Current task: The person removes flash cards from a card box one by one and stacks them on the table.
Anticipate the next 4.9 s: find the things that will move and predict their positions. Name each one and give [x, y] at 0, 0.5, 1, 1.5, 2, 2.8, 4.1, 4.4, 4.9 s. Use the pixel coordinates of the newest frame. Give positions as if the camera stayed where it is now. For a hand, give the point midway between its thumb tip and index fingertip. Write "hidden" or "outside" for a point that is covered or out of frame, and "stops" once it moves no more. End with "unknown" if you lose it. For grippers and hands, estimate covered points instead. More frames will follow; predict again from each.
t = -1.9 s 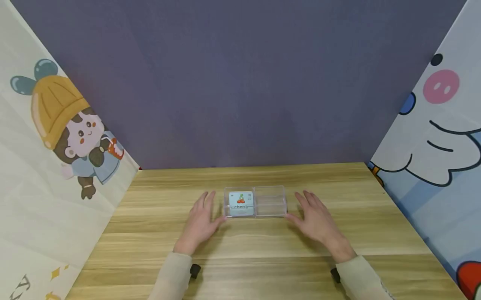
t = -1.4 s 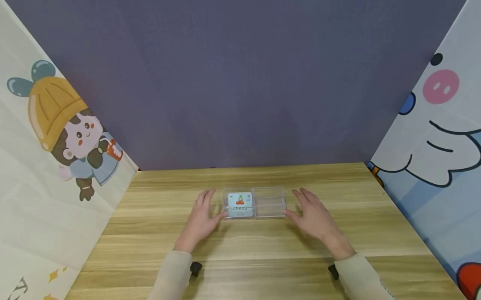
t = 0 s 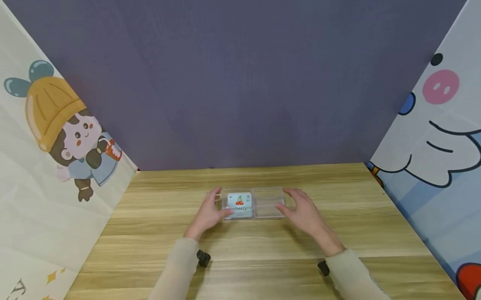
right hand: [282, 198] [278, 197] [277, 196] [276, 195] [272, 195] [264, 194] [258, 192] [256, 192] [253, 193]

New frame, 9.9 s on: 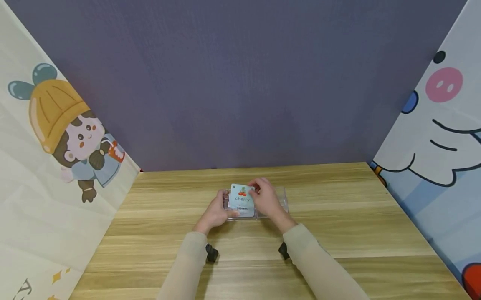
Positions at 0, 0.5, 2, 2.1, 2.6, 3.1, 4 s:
light blue cherry flash card: [242, 197] [243, 193] [250, 199] [251, 199] [255, 200] [257, 203] [265, 208]
right hand: [250, 190] [251, 186] [258, 189] [260, 189] [263, 191] [266, 193] [275, 197]

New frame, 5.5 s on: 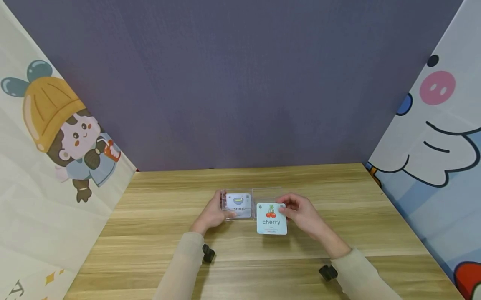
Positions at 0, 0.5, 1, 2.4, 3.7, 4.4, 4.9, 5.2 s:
light blue cherry flash card: [271, 218] [275, 222] [276, 225] [277, 231] [276, 237] stops
right hand: [280, 208] [283, 211] [284, 214] [285, 221] [282, 227] [283, 229] [282, 222] [280, 219]

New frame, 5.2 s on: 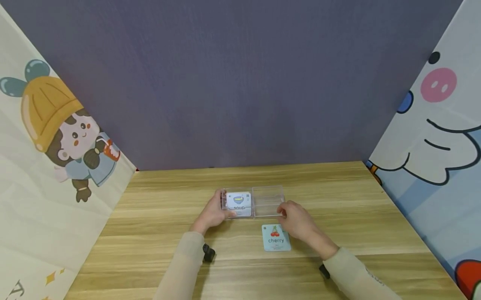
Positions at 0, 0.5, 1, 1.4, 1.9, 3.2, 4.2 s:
right hand: [280, 218] [276, 212] [274, 209] [272, 206] [269, 202] [262, 197] [258, 193]

